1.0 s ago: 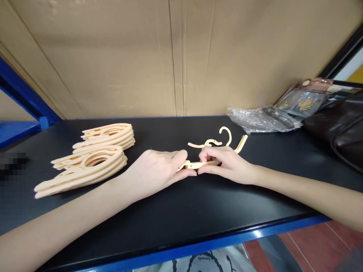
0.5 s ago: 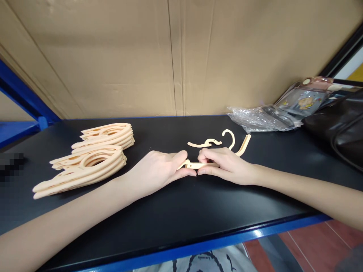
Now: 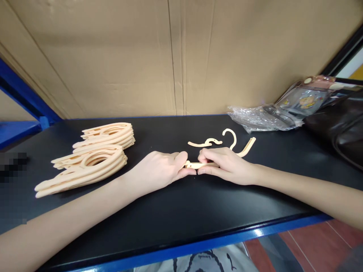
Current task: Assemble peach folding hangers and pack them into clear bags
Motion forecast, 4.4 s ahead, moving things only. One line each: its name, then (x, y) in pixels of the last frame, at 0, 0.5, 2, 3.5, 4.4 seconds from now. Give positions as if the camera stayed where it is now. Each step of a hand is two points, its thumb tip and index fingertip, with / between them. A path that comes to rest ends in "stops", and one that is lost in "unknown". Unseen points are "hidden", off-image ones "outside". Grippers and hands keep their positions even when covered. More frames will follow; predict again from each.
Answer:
peach folding hanger body with hook: (225, 151) (225, 152) (216, 161) (202, 168) (206, 178)
peach hanger end piece: (185, 164) (186, 166) hidden (187, 155) (177, 145)
peach hanger end piece: (205, 142) (205, 142) (205, 142) (205, 142) (193, 142)
left hand: (195, 171)/(177, 170) (193, 170)/(176, 170) (194, 174)/(173, 172) (188, 176)/(182, 166) (175, 163)/(184, 167)
right hand: (198, 171)/(210, 169) (197, 171)/(209, 169) (199, 174)/(208, 170) (203, 154)/(209, 157) (204, 149)/(201, 146)

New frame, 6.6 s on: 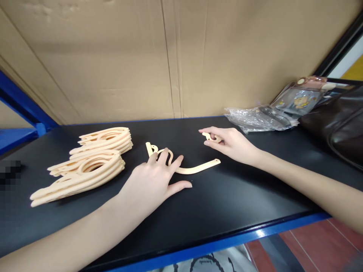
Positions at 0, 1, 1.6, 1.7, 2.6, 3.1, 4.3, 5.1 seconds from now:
peach folding hanger body with hook: (179, 168) (179, 165) (163, 158) (162, 158) (157, 155) (158, 156) (158, 156) (164, 158)
peach hanger end piece: (151, 149) (170, 139) (166, 143) (166, 143) (155, 136) (156, 136) (153, 137) (154, 139)
peach hanger end piece: (211, 137) (204, 144) (204, 149) (203, 151) (201, 154) (204, 162) (200, 163) (210, 169)
left hand: (187, 181)/(180, 156) (187, 173)/(178, 155) (194, 172)/(193, 177) (191, 173)/(190, 175) (190, 161)/(180, 169) (191, 163)/(183, 170) (190, 163)/(181, 170) (196, 174)/(184, 177)
right hand: (207, 142)/(201, 134) (209, 145)/(194, 138) (202, 154)/(193, 146) (201, 157)/(192, 148) (203, 163)/(199, 158) (202, 176)/(201, 170) (201, 169)/(198, 165) (204, 183)/(203, 178)

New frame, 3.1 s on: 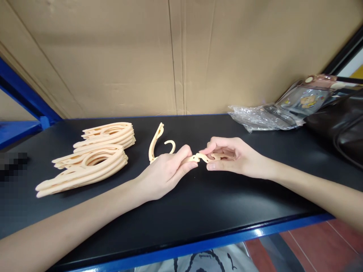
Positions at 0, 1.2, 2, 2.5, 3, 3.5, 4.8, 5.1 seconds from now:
peach folding hanger body with hook: (162, 151) (161, 151) (167, 153) (168, 152) (185, 151) (184, 149) (185, 146) (194, 152)
peach hanger end piece: (159, 131) (157, 132) (157, 134) (141, 139) (146, 141) (151, 144) (147, 148) (159, 146)
peach hanger end piece: (208, 158) (204, 159) (214, 166) (215, 160) (222, 143) (211, 132) (214, 142) (213, 139)
left hand: (194, 159)/(186, 166) (193, 159)/(184, 166) (199, 171)/(187, 173) (194, 165)/(188, 166) (185, 158)/(186, 155) (171, 154)/(184, 149) (155, 158)/(172, 152) (161, 161)/(186, 156)
right hand: (206, 173)/(205, 167) (205, 165)/(202, 162) (208, 179)/(207, 174) (207, 170)/(209, 166) (218, 146)/(218, 149) (223, 137)/(217, 140) (217, 142)/(206, 141) (217, 140)/(209, 139)

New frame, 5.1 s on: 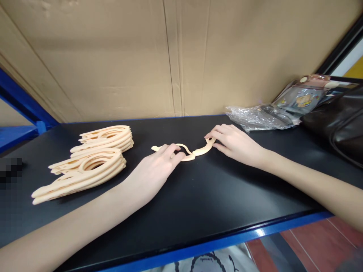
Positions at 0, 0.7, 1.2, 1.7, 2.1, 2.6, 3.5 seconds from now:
peach folding hanger body with hook: (192, 153) (207, 168) (204, 168) (209, 185) (211, 182) (204, 172) (205, 177)
peach hanger end piece: (157, 149) hidden hidden (188, 199) (193, 191) (191, 177) (189, 184)
peach hanger end piece: (211, 141) (196, 151) (192, 150) (194, 159) (202, 161) (194, 162) (191, 168)
left hand: (159, 163)/(184, 158) (194, 176)/(202, 166) (196, 181)/(196, 171) (207, 216)/(197, 188) (202, 209)/(201, 178) (196, 184)/(196, 161) (199, 195)/(199, 167)
right hand: (215, 142)/(207, 141) (207, 149)/(201, 144) (203, 160)/(199, 149) (205, 168)/(203, 161) (206, 161)/(201, 160) (203, 173)/(202, 165) (205, 167)/(201, 166)

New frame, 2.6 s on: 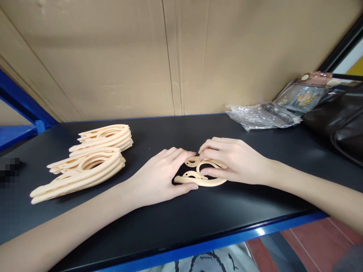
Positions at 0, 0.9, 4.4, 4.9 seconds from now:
peach hanger end piece: (190, 176) (188, 184) hidden hidden
left hand: (195, 184)/(195, 160) (198, 194)/(198, 166) unknown
right hand: (203, 173)/(201, 164) (205, 167)/(200, 165) (114, 175)/(124, 145) (118, 180)/(119, 158)

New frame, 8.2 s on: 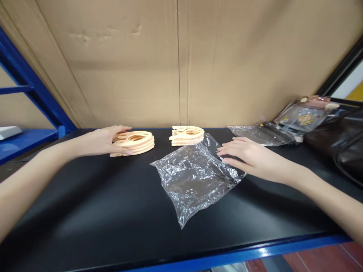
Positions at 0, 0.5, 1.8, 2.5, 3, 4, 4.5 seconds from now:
clear plastic bag: (196, 178) (192, 190) (197, 181) (224, 207) (223, 203) (191, 176) (192, 177)
left hand: (133, 150)/(132, 129) (177, 196)/(185, 174) (171, 188)/(173, 153) (192, 211)/(193, 163) (190, 213)/(193, 162) (168, 162)/(170, 147) (170, 164)/(172, 150)
right hand: (224, 162)/(216, 159) (220, 178)/(219, 180) (218, 193)/(208, 179) (208, 220)/(186, 181) (207, 220)/(186, 180) (199, 139)/(201, 115) (185, 141)/(183, 115)

